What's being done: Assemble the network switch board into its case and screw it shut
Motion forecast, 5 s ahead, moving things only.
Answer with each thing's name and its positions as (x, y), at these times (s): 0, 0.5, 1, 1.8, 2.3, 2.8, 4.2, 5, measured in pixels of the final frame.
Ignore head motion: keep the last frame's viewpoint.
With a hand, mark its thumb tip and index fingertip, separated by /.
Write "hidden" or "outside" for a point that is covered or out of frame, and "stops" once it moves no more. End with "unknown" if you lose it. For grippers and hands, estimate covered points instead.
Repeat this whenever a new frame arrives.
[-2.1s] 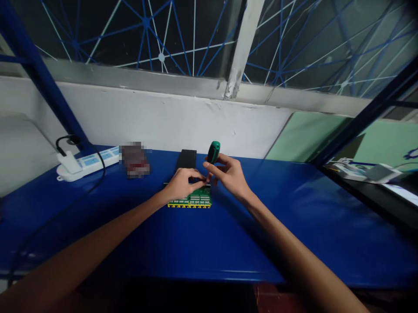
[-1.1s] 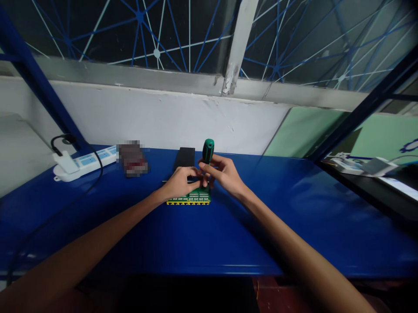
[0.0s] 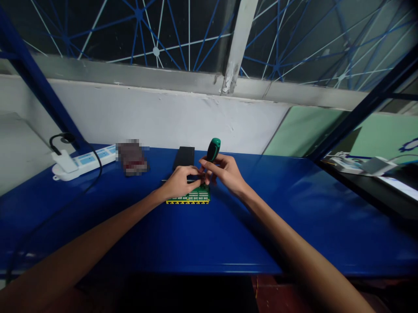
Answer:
green and black screwdriver: (212, 155) (212, 154) (216, 153) (226, 148) (219, 150) (209, 157) (181, 163) (188, 163)
left hand: (203, 180)/(207, 183) (202, 180)/(207, 183) (204, 176)/(208, 179) (195, 172)/(195, 173) (192, 166)/(194, 166) (196, 187)/(197, 187) (190, 192)/(187, 187) (189, 193)/(182, 194)
right hand: (201, 162)/(201, 165) (202, 160)/(202, 164) (205, 155)/(205, 161) (217, 147)/(215, 154) (211, 148)/(211, 162) (198, 163)/(202, 172) (174, 177)/(191, 183) (181, 178)/(190, 175)

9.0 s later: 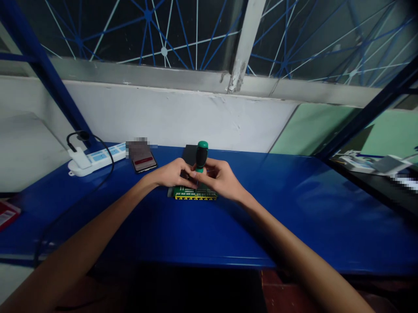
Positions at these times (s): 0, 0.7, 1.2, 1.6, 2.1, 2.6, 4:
green and black screwdriver: (201, 158) (202, 158) (202, 158) (203, 159) (205, 160) (210, 156) (220, 150)
left hand: (197, 188)/(193, 187) (198, 189)/(196, 187) (198, 191)/(194, 188) (199, 191)/(193, 188) (198, 190)/(195, 187) (195, 184)/(198, 183) (184, 177)/(185, 176)
right hand: (192, 174)/(192, 173) (192, 174)/(191, 173) (192, 174)/(193, 174) (192, 174)/(192, 173) (193, 173)/(195, 172) (198, 164)/(202, 170) (207, 155)/(212, 163)

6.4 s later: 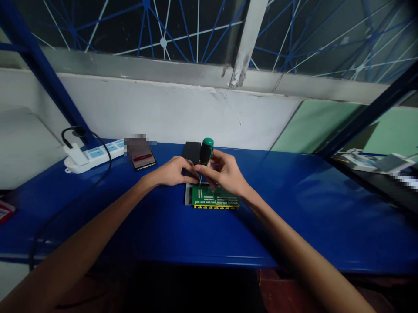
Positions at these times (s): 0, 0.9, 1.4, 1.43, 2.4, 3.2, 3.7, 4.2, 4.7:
left hand: (197, 182)/(198, 181) (205, 184)/(203, 183) (205, 184)/(205, 178) stops
right hand: (196, 168)/(204, 166) (196, 171)/(203, 172) (193, 171)/(195, 171) (193, 170)/(195, 171) (195, 169)/(196, 169) (193, 170)/(196, 172) (197, 164)/(197, 169) (195, 166)/(197, 170) (195, 166)/(202, 173)

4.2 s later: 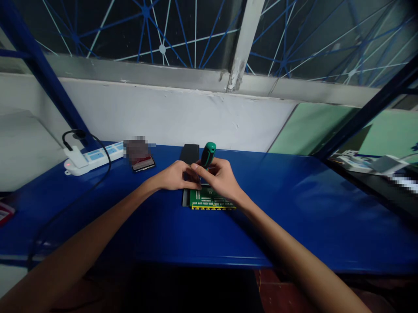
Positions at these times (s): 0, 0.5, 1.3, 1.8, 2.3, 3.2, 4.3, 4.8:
green and black screwdriver: (207, 158) (202, 156) (209, 158) (208, 158) (214, 155) (225, 152) (238, 172) (232, 176)
left hand: (200, 188)/(199, 186) (199, 186)/(199, 185) (201, 186)/(199, 186) (199, 186)/(199, 187) (201, 181)/(201, 183) (191, 173)/(196, 173) (208, 213)/(208, 190) (208, 211)/(208, 189)
right hand: (193, 168)/(195, 171) (193, 168)/(200, 175) (194, 166)/(197, 172) (195, 165)/(197, 172) (198, 161)/(201, 167) (208, 151)/(211, 159) (231, 172)/(243, 179) (229, 173)/(243, 181)

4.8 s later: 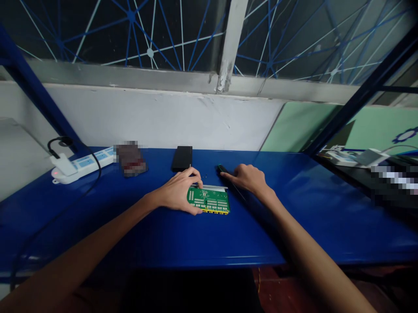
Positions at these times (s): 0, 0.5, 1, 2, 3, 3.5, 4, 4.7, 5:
green circuit board with yellow ports: (208, 200) (200, 174) (201, 167) (202, 162) (200, 167) (201, 168) (201, 162) (204, 192) (205, 199)
left hand: (201, 213)/(201, 190) (194, 185)/(196, 165) (195, 174)/(196, 157) (188, 173)/(185, 152) (186, 153)/(178, 173) (186, 155)/(178, 175) (186, 160)/(190, 165) (187, 203)/(193, 184) (190, 215)/(194, 191)
right hand: (222, 173)/(236, 180) (209, 179)/(213, 163) (209, 177)/(216, 156) (210, 175)/(217, 150) (221, 154)/(230, 176) (221, 154)/(228, 175) (219, 159)/(220, 174) (222, 203)/(218, 184) (225, 215)/(221, 191)

